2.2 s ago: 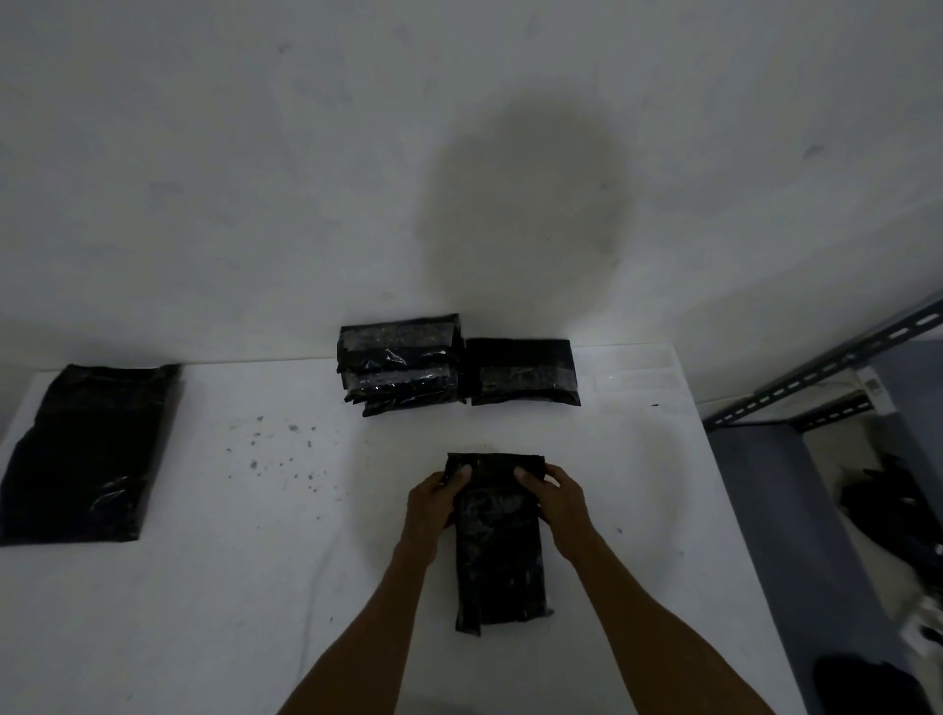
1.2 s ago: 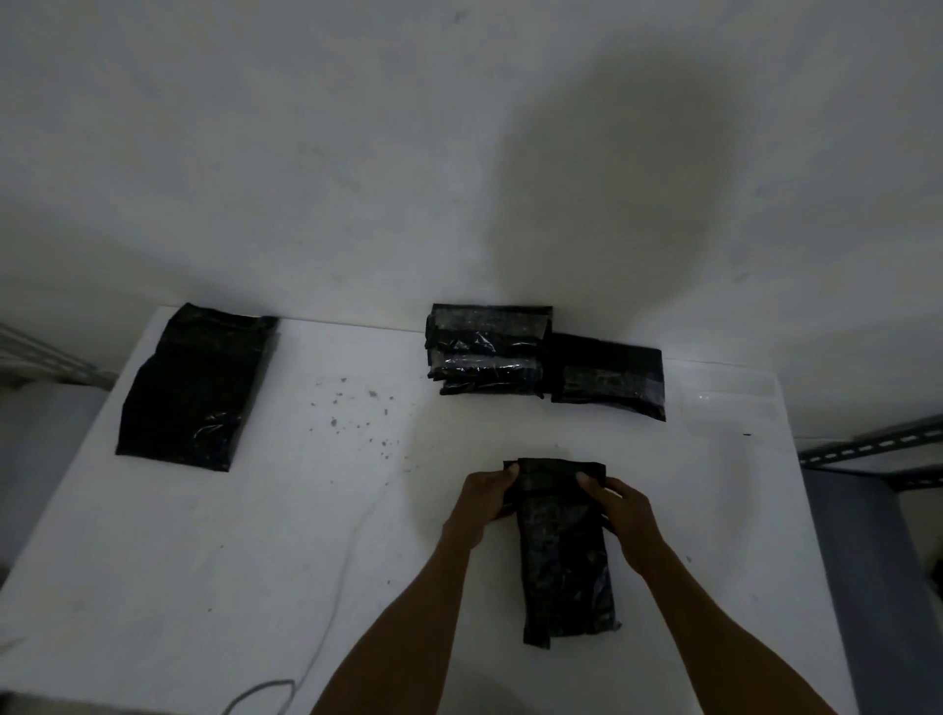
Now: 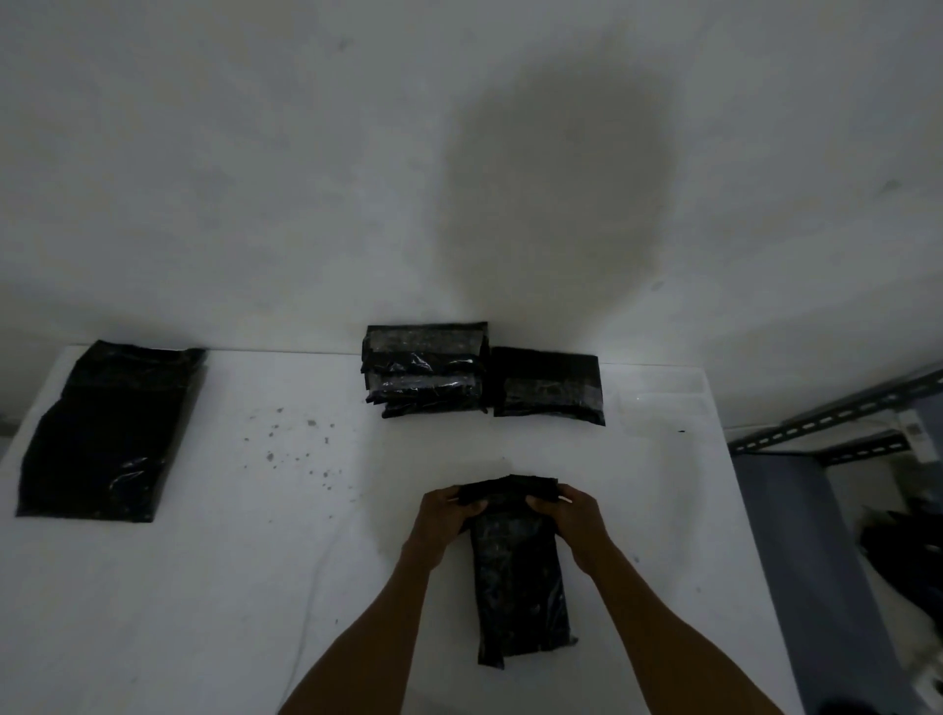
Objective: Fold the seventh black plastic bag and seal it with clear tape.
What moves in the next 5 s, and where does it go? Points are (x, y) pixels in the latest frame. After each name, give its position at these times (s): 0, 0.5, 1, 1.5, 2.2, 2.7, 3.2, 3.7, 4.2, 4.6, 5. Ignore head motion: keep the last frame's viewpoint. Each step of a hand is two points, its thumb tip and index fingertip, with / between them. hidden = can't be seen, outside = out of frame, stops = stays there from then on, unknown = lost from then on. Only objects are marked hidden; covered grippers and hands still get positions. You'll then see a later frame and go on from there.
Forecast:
black plastic bag: (517, 569) (516, 568) (514, 571) (515, 572) (518, 567) (519, 572) (521, 589) stops
left hand: (490, 505)/(487, 490) (484, 507)/(479, 494) (484, 515)/(479, 497) (480, 506)/(479, 496) (482, 503)/(479, 488) (498, 516)/(491, 502) (497, 524)/(501, 513) (497, 538)/(499, 515) (496, 575)/(498, 554) (492, 602)/(495, 542) (491, 592)/(495, 542)
right hand: (525, 500)/(533, 488) (522, 493)/(526, 488) (517, 500)/(523, 493) (523, 501)/(527, 493) (530, 500)/(534, 489) (536, 524)/(543, 501) (541, 535)/(543, 518) (555, 551)/(548, 531) (552, 580)/(555, 536) (551, 596)/(555, 547) (547, 608)/(540, 555)

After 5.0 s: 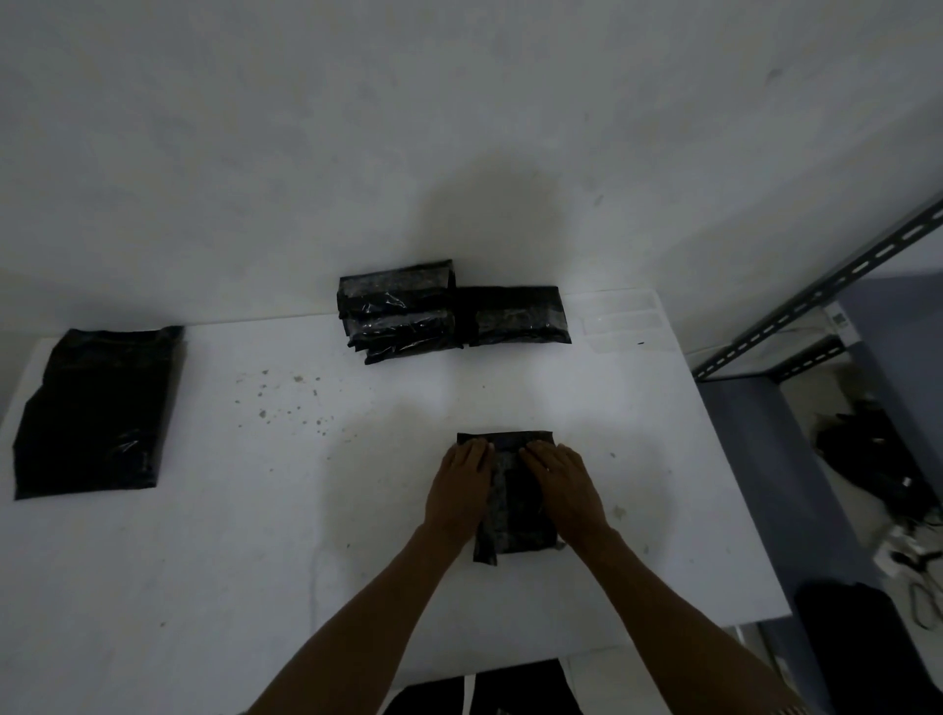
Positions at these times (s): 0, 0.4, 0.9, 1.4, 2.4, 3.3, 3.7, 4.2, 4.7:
black plastic bag: (513, 494) (513, 494) (514, 495) (515, 495) (514, 496) (520, 454) (521, 438) (527, 438) (543, 417)
left hand: (487, 500)/(485, 455) (473, 443)/(467, 436) (447, 426)/(432, 417) (492, 486)/(499, 468) (494, 469)/(494, 458) (504, 464)/(499, 419) (508, 442)/(500, 405) (517, 425)/(505, 401) (534, 406)/(524, 383)
right hand: (540, 505)/(527, 460) (537, 496)/(528, 455) (536, 491)/(529, 451) (561, 419)/(575, 422) (541, 508)/(530, 466) (539, 456)/(537, 422) (540, 429)/(539, 401) (546, 431)/(544, 405) (563, 397)/(561, 375)

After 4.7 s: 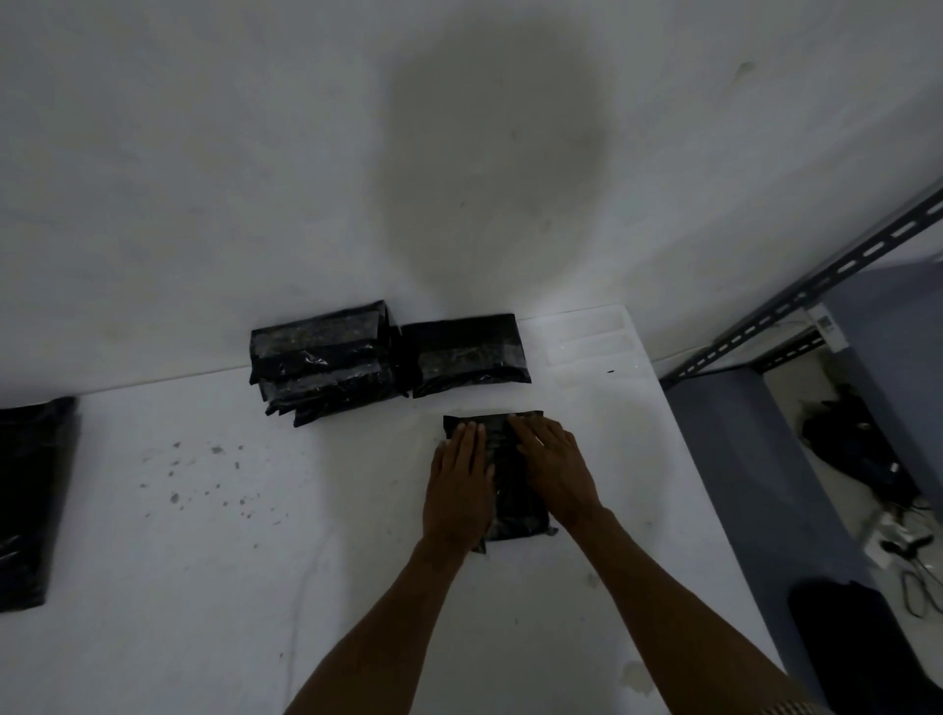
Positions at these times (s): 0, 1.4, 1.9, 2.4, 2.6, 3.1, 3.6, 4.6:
black plastic bag: (501, 478) (504, 477) (509, 467) (510, 467) (509, 473) (502, 483) (501, 488) (488, 495)
strip of clear tape: (600, 372) (600, 372) (600, 372) (600, 370) (596, 368) (567, 394) (509, 389) (506, 414)
left hand: (490, 467)/(478, 437) (498, 460)/(485, 433) (501, 453)/(486, 428) (501, 457)/(487, 428) (500, 459)/(487, 429) (489, 463)/(483, 440) (459, 403)/(478, 421) (469, 422)/(473, 432)
right hand: (523, 451)/(520, 424) (535, 437)/(533, 418) (641, 368)/(657, 360) (649, 370)/(647, 376) (649, 385)/(641, 385) (626, 373)/(629, 388) (546, 385)/(564, 384) (546, 408)/(559, 411)

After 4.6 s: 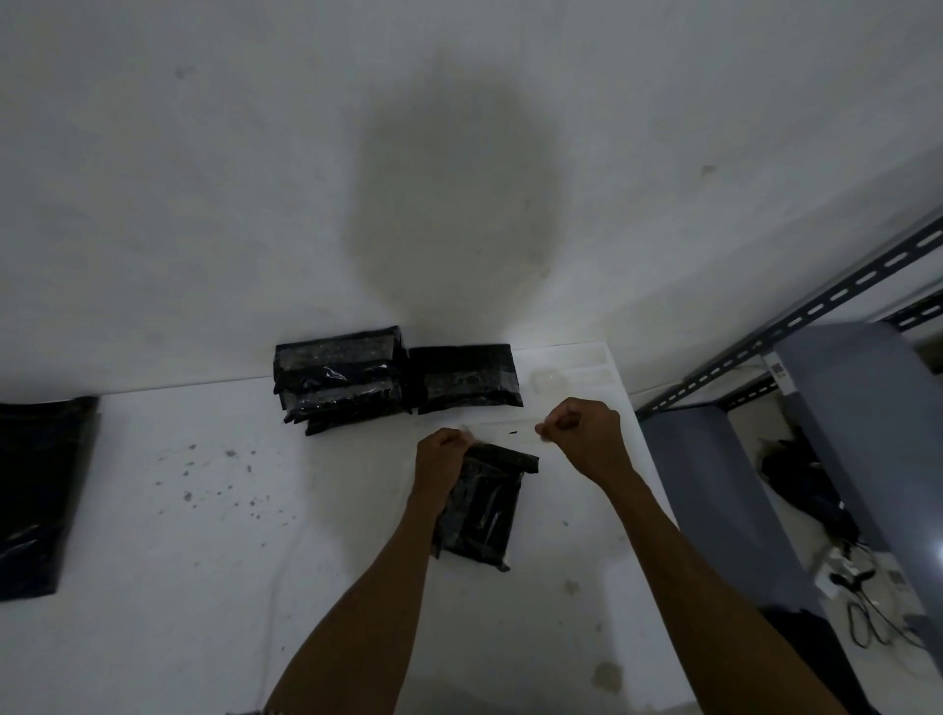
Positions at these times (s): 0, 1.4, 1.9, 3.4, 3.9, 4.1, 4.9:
black plastic bag: (483, 504) (478, 501) (474, 502) (474, 517) (475, 519) (479, 520) (480, 526)
strip of clear tape: (504, 432) (502, 441) (494, 447) (482, 468) stops
left hand: (469, 438)/(473, 447) (452, 452)/(460, 452) (442, 445)/(449, 448) (429, 461)/(431, 465) (437, 466)/(435, 476) (435, 464)/(417, 447) (455, 467)/(455, 465)
right hand: (540, 428)/(551, 432) (548, 433)/(553, 435) (539, 433)/(538, 439) (530, 476)/(529, 476) (527, 476)/(526, 474) (524, 476)/(550, 459) (505, 472)/(499, 461)

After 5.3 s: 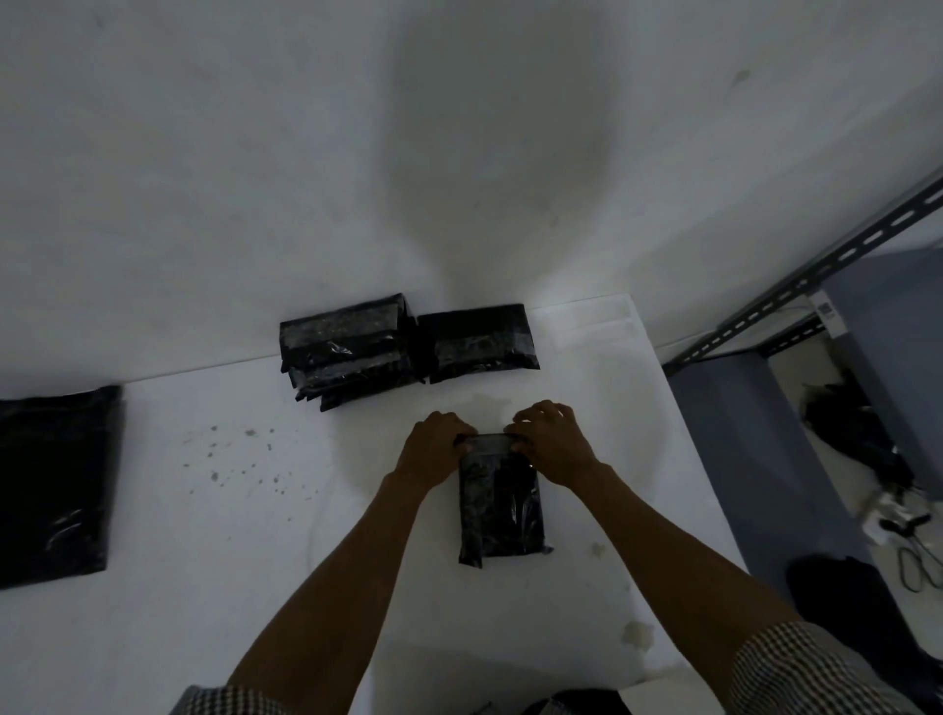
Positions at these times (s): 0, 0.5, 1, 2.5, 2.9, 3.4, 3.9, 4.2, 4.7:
black plastic bag: (501, 495) (501, 497) (502, 498) (502, 507) (503, 522) (501, 513) stops
strip of clear tape: (494, 442) (498, 443) (499, 445) (499, 452) (509, 466) (497, 459) stops
left hand: (471, 439)/(473, 435) (462, 444)/(463, 437) (463, 448)/(463, 443) (454, 451)/(463, 451) (472, 460)/(473, 475) (466, 465)/(465, 453) (484, 496)/(485, 465) (473, 511)/(481, 473) (482, 527)/(482, 480)
right hand: (516, 439)/(509, 427) (540, 454)/(531, 444) (542, 450)/(533, 451) (550, 451)/(538, 449) (542, 466)/(547, 490) (529, 478)/(536, 446) (518, 497)/(523, 465) (534, 510)/(526, 479) (519, 496)/(516, 469)

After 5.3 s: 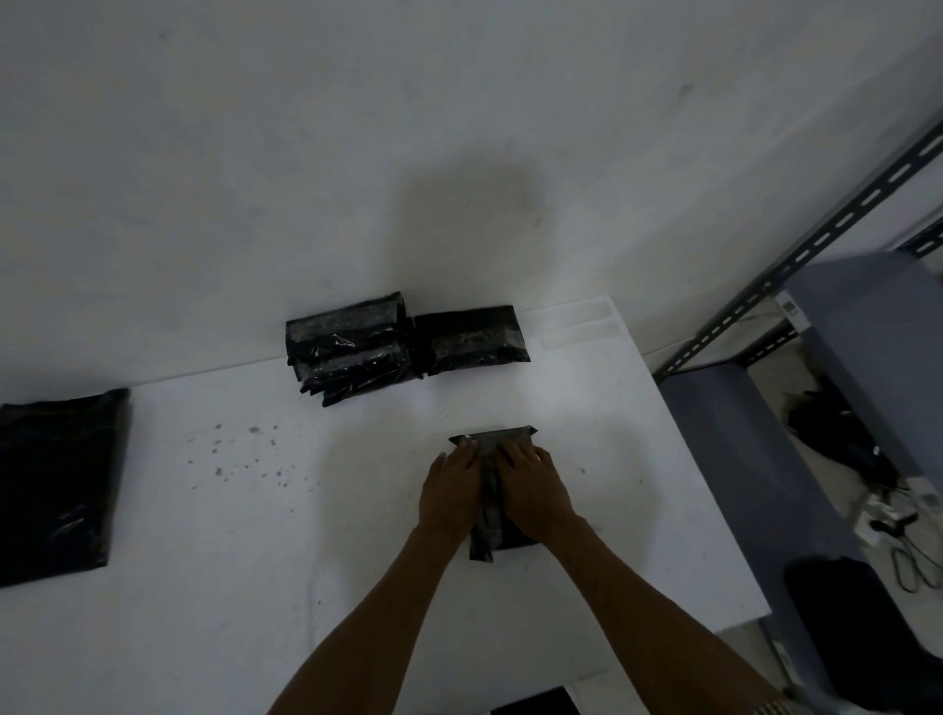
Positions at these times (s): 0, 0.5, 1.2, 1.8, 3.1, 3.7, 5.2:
left hand: (483, 477)/(481, 451) (484, 474)/(480, 455) (479, 503)/(472, 460) (483, 483)/(470, 442) (487, 480)/(470, 450) (487, 489)/(470, 453) (487, 472)/(473, 442)
right hand: (497, 490)/(497, 465) (508, 489)/(502, 454) (516, 484)/(512, 448) (503, 491)/(500, 451) (495, 494)/(495, 450) (490, 486)/(501, 449) (497, 485)/(498, 450)

